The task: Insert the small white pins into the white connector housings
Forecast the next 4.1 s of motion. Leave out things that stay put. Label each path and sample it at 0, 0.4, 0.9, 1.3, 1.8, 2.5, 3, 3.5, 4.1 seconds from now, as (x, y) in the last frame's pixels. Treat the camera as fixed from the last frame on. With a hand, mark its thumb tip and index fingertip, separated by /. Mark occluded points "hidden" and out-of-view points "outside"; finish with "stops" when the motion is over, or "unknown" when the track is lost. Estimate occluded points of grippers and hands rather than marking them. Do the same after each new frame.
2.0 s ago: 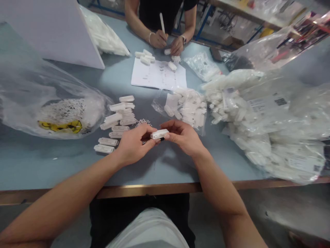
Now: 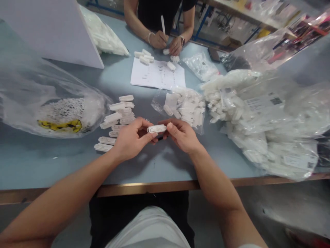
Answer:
white connector housing: (157, 129) (147, 118) (148, 119) (149, 121) (155, 128) (155, 130) (159, 133) (152, 123) (153, 125)
left hand: (157, 134)/(151, 130) (149, 121)/(140, 118) (150, 124)/(142, 120) (151, 125)/(143, 121) (156, 133)/(149, 128) (157, 136)/(150, 130) (155, 139)/(155, 133) (150, 128)/(146, 124) (151, 130)/(147, 125)
right hand: (166, 124)/(160, 124) (155, 130)/(152, 129) (159, 128)/(156, 129) (163, 126)/(159, 125) (167, 128)/(160, 127) (164, 133)/(157, 128) (162, 133)/(158, 128) (161, 132)/(163, 134) (165, 129)/(166, 131)

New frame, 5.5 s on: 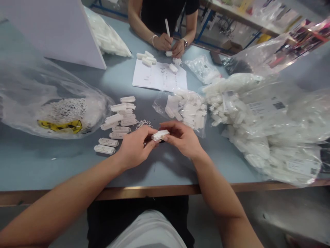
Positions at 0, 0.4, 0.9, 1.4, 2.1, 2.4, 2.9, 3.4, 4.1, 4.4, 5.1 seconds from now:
white connector housing: (160, 135) (160, 135) (160, 134) (159, 134) (156, 127) (154, 126) (162, 146) (158, 140) stops
black tweezers: (162, 142) (162, 142) hidden hidden (161, 143) (167, 143) (192, 125) (181, 130) (176, 135) (171, 139) (175, 136)
left hand: (157, 141)/(157, 136) (158, 139)/(156, 135) (161, 134)/(157, 133) (162, 135)/(157, 134) (154, 125)/(149, 128) (154, 126)/(149, 124) (163, 149)/(160, 145) (157, 143)/(154, 138) (158, 144)/(153, 140) stops
right hand: (163, 138)/(161, 128) (164, 137)/(161, 129) (164, 135)/(160, 131) (163, 133)/(159, 132) (164, 142)/(162, 140) (171, 140)/(168, 142) (185, 123)/(188, 123) (172, 131)/(174, 131) (167, 136)/(170, 139) (165, 140)/(166, 141) (167, 138)/(168, 140)

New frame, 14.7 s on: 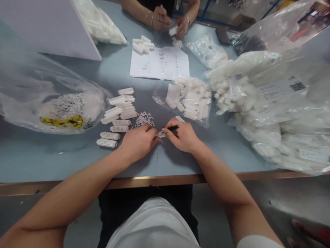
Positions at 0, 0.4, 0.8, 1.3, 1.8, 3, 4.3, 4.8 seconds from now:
black tweezers: (172, 128) (175, 127) (174, 128) (173, 128) (175, 127) (179, 123) (173, 130) (171, 131)
right hand: (165, 130)/(166, 132) (166, 128)/(168, 131) (166, 129)/(167, 131) (166, 130)/(168, 132) (167, 128)/(169, 131) (170, 124)/(174, 127) (165, 132)/(167, 134) (164, 133)/(166, 135)

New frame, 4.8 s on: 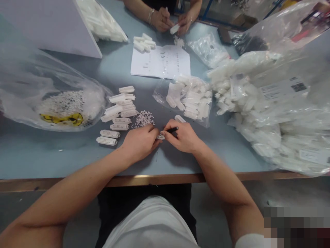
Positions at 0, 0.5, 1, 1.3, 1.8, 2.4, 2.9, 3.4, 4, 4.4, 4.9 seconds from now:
white connector housing: (160, 137) (162, 136) (161, 137) (161, 136) (160, 137) (160, 137) (158, 137) (146, 115) (116, 97) (126, 104) hidden
black tweezers: (171, 130) (175, 127) (172, 131) (174, 129) (172, 131) (172, 130) (167, 134) (189, 120) (197, 115) (186, 115) (183, 122)
white connector housing: (180, 120) (180, 120) (180, 120) (180, 120) (180, 120) (180, 120) (180, 120) (180, 120) (180, 120) (180, 120) (173, 122)
left hand: (159, 140)/(154, 137) (160, 140)/(154, 136) (160, 140)/(154, 137) (160, 140)/(154, 136) (159, 139)/(153, 137) (159, 140)/(153, 137) (159, 139)/(154, 136) (144, 121)/(138, 118) (116, 103)/(108, 99) (128, 106)/(122, 98) (151, 125)/(151, 121)
right hand: (164, 132)/(166, 134) (167, 129)/(170, 133) (164, 134)/(167, 135) (165, 132)/(168, 134) (164, 134)/(166, 135) (163, 134)/(166, 134) (161, 136)/(163, 137) (179, 118)/(181, 121) (188, 112)/(188, 115) (187, 115)/(183, 114) (177, 124)/(173, 123)

